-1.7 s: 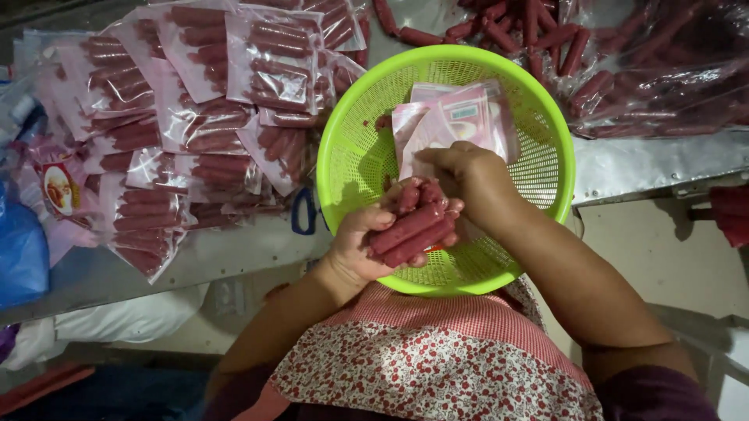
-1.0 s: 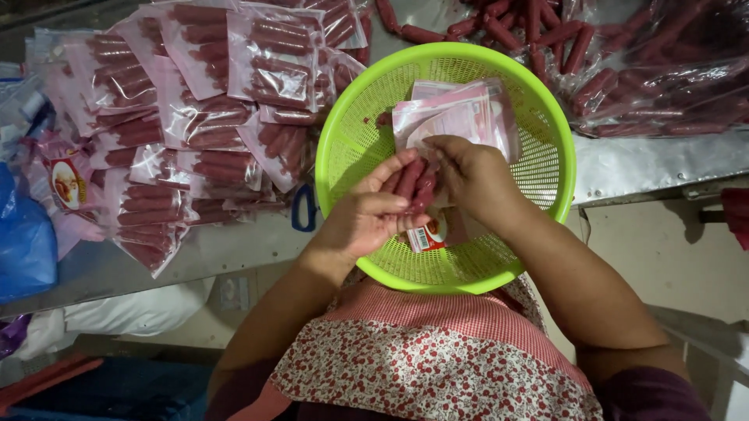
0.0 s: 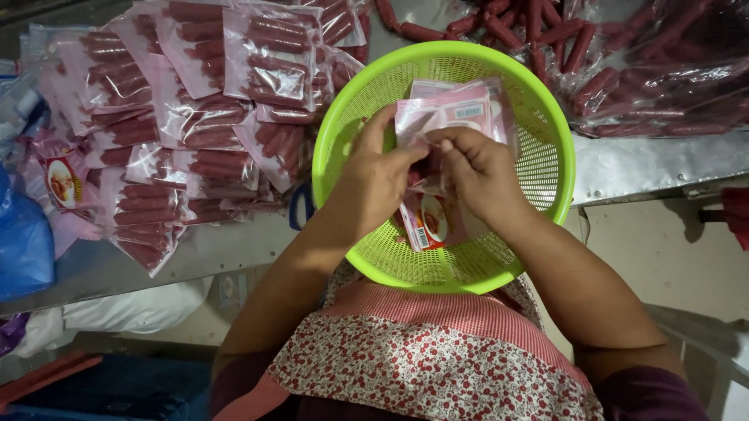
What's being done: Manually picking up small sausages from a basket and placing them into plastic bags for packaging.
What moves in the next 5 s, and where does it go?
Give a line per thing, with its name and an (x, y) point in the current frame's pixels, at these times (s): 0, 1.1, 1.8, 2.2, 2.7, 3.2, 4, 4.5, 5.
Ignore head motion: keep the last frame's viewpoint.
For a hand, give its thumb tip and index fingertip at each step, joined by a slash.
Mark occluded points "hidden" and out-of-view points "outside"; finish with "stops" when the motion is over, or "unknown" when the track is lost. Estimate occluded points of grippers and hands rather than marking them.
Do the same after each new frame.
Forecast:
pink and clear plastic bag: (433, 175) (457, 117) (463, 110) (463, 111) (450, 123) (455, 122) (469, 114) (463, 118) (458, 126)
bunch of red sausages: (424, 170) (458, 116) (467, 110) (464, 113) (451, 126) (454, 126) (474, 119) (470, 123) (465, 130)
left hand: (411, 162)/(424, 152) (444, 107)/(457, 66) (445, 109)/(432, 103) (410, 123)/(385, 130) (410, 112)/(400, 76) (399, 122)/(409, 107) (393, 151)/(372, 149) (411, 165)/(407, 157) (404, 177)/(410, 158)
right hand: (446, 145)/(426, 137) (459, 126)/(458, 105) (477, 94)/(464, 89) (497, 92)/(470, 86) (481, 109)/(468, 92) (487, 102)/(462, 81) (508, 90)/(468, 81) (499, 89)/(452, 88) (493, 93)/(446, 83)

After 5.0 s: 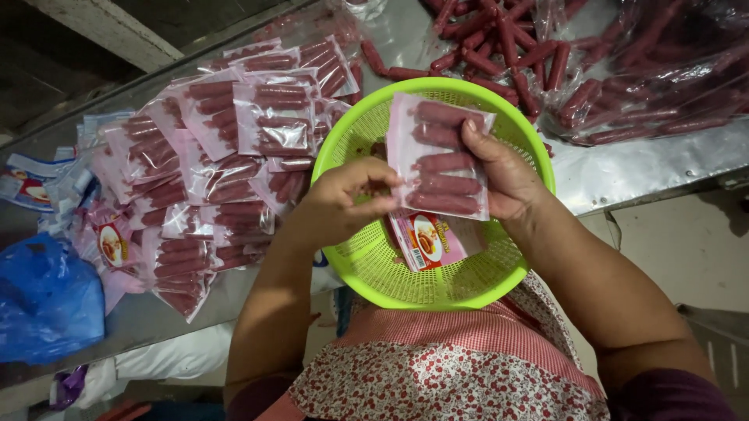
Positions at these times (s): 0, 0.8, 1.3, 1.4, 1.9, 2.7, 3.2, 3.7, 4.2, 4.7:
pink and clear plastic bag: (440, 157) (437, 155) (436, 150) (431, 162) (327, 70) (362, 102) stops
bunch of red sausages: (446, 159) (439, 158) (437, 153) (434, 163) (333, 71) (366, 100) stops
pink and clear plastic bag: (435, 235) (435, 235) (435, 235) (435, 235) (435, 235) (435, 235) (462, 208) (440, 162) (462, 148) (482, 105)
left hand: (394, 209)/(398, 191) (377, 187)/(383, 177) (379, 171)/(368, 147) (395, 172)/(364, 117) (299, 50)/(298, 34) (340, 101)/(349, 84) (445, 203)/(458, 164) (410, 161)/(426, 127) (458, 129)/(450, 122) (463, 107)/(461, 103)
right hand: (465, 124)/(426, 119) (471, 127)/(436, 116) (464, 126)/(433, 115) (457, 135)/(430, 123) (468, 122)/(469, 105) (517, 108)/(524, 95) (507, 109)/(509, 100) (478, 155)/(465, 148) (479, 133)/(476, 128) (534, 84)/(535, 117)

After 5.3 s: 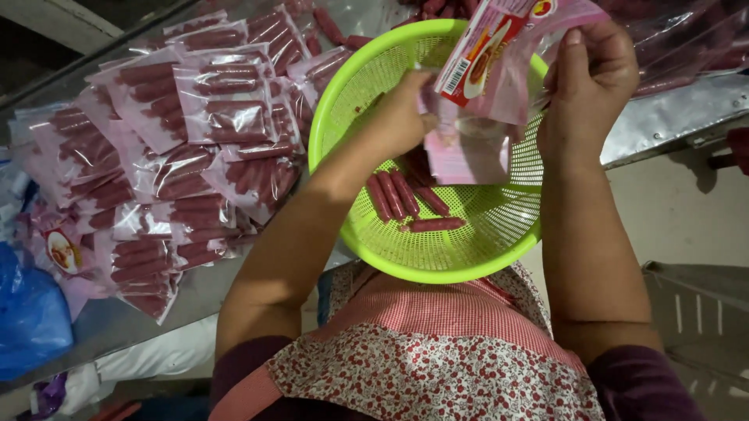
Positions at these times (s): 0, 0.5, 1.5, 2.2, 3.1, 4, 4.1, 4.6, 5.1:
pink and clear plastic bag: (506, 56) (476, 56) (455, 91) (460, 96) (431, 131) (405, 169) (407, 172) (405, 170) (394, 169)
bunch of red sausages: (399, 194) (399, 194) (416, 199) (435, 212) (393, 189) (365, 194) (361, 191) (370, 168) (380, 146)
left hand: (435, 123)/(435, 76) (414, 126)/(409, 96) (377, 211)/(420, 187) (415, 230)/(421, 231) (398, 199)/(420, 157) (385, 198)/(397, 172) (384, 190)/(393, 167) (379, 170)/(392, 127) (379, 163)/(368, 122)
right hand: (573, 31)/(575, 32) (556, 22)/(561, 25) (506, 40)/(512, 64) (491, 39)/(497, 85) (440, 91)/(412, 56) (386, 121)/(380, 117) (392, 114)/(383, 109) (390, 114)/(384, 116) (381, 118)/(396, 136)

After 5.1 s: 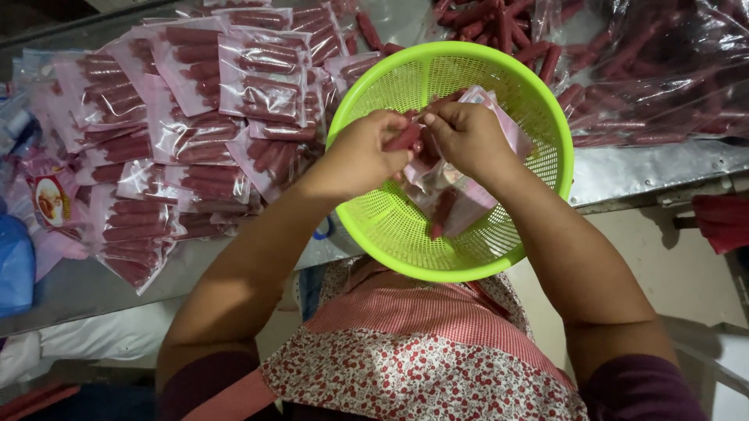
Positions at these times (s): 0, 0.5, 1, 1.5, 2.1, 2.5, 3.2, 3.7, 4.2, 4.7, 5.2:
pink and clear plastic bag: (437, 160) (438, 154) (421, 121) (428, 119) (422, 113) (416, 118) (419, 140) (437, 119) (451, 113) (442, 116) (439, 116)
bunch of red sausages: (415, 143) (423, 141) (429, 129) (425, 138) (416, 130) (410, 136) (404, 155) (431, 131) (441, 131) (435, 138) (440, 147)
left hand: (411, 158)/(404, 120) (422, 166)/(429, 139) (413, 127)/(426, 81) (398, 178)/(430, 133) (396, 144)/(399, 105) (383, 151)/(385, 121) (368, 168)/(387, 113) (395, 101)/(398, 71) (405, 106)/(401, 71) (414, 109)/(414, 107) (318, 66)/(339, 73)
right hand: (417, 118)/(427, 137) (426, 117)/(410, 114) (455, 113)/(431, 124) (458, 97)/(437, 121) (447, 125)/(434, 118) (434, 136)/(431, 127) (431, 154)/(421, 131) (466, 136)/(439, 106) (459, 119)/(450, 106) (468, 110)/(441, 112) (493, 75)/(427, 92)

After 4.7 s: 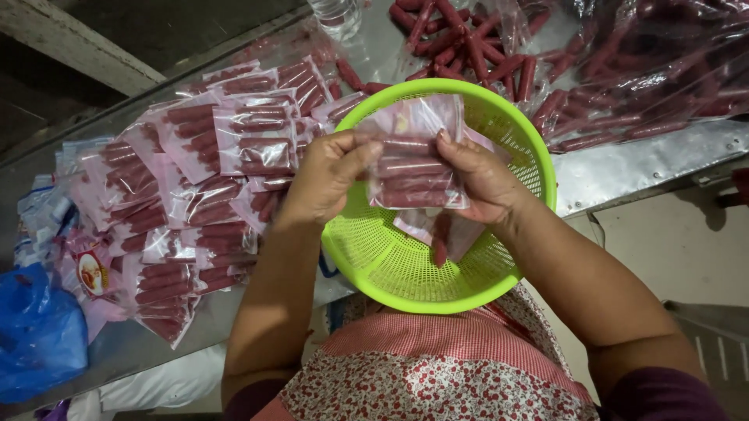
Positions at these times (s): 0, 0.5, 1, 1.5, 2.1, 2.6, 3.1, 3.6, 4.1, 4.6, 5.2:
pink and clear plastic bag: (414, 152) (410, 153) (410, 161) (445, 125) (433, 136) (419, 152) (420, 162) (422, 153) (415, 160) (421, 146) (398, 157)
bunch of red sausages: (412, 173) (418, 182) (414, 191) (447, 144) (433, 155) (420, 174) (420, 188) (423, 171) (417, 168) (415, 161) (395, 170)
small red sausage: (441, 240) (441, 240) (441, 240) (441, 240) (393, 203) (347, 168) (406, 162) (420, 130) (415, 137) (424, 125) (403, 138)
left hand: (382, 153)/(385, 149) (291, 128)/(314, 129) (362, 187)/(358, 156) (362, 136)/(362, 127) (447, 249)/(444, 256) (343, 184)/(345, 156) (394, 182)/(387, 162) (367, 177)/(364, 152) (386, 175)/(384, 170) (361, 180)/(342, 156) (345, 130)/(348, 138)
right hand: (440, 141)/(416, 146) (451, 110)/(396, 132) (447, 123)/(426, 140) (501, 99)/(423, 113) (496, 94)/(416, 98) (481, 113)/(395, 128) (439, 163)/(416, 161) (439, 132)/(407, 134) (429, 138)/(415, 144) (455, 132)/(424, 128) (440, 144)/(427, 114)

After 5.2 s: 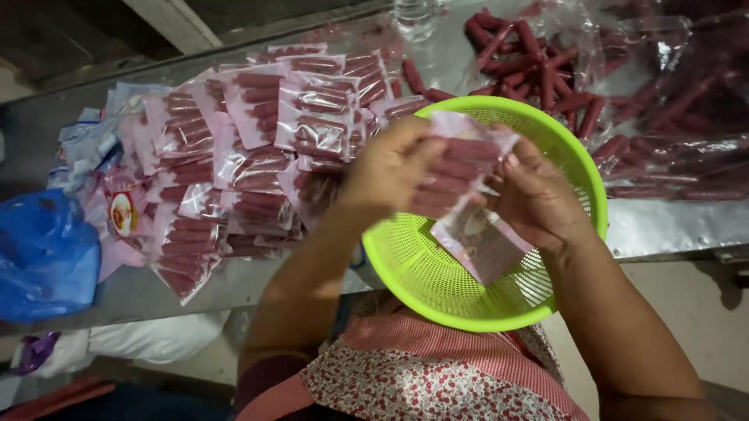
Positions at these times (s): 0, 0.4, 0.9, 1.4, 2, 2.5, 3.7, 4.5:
lime green plastic basket: (485, 213) (485, 213) (485, 213) (485, 213) (556, 228) (506, 213) stops
pink and clear plastic bag: (459, 166) (296, 90) (304, 100) (321, 113) stops
bunch of red sausages: (452, 178) (299, 99) (312, 105) (323, 117) stops
small red sausage: (470, 149) (300, 61) (313, 67) (326, 87) stops
pink and clear plastic bag: (482, 237) (482, 237) (482, 237) (488, 228) (556, 242) (516, 192) (574, 175) (596, 184)
left hand: (422, 127)/(421, 136) (256, 58)/(262, 61) (284, 87)/(276, 70) (468, 229)/(464, 195) (553, 202)/(545, 206) (494, 161)/(495, 136) (528, 156)/(540, 144) (539, 177)/(536, 148)
right hand: (508, 162)/(496, 131) (518, 150)/(516, 126) (524, 146)/(526, 126) (519, 209)/(525, 185) (613, 264)/(613, 251) (583, 232)/(585, 216) (575, 162)/(581, 156) (597, 166)/(611, 161)

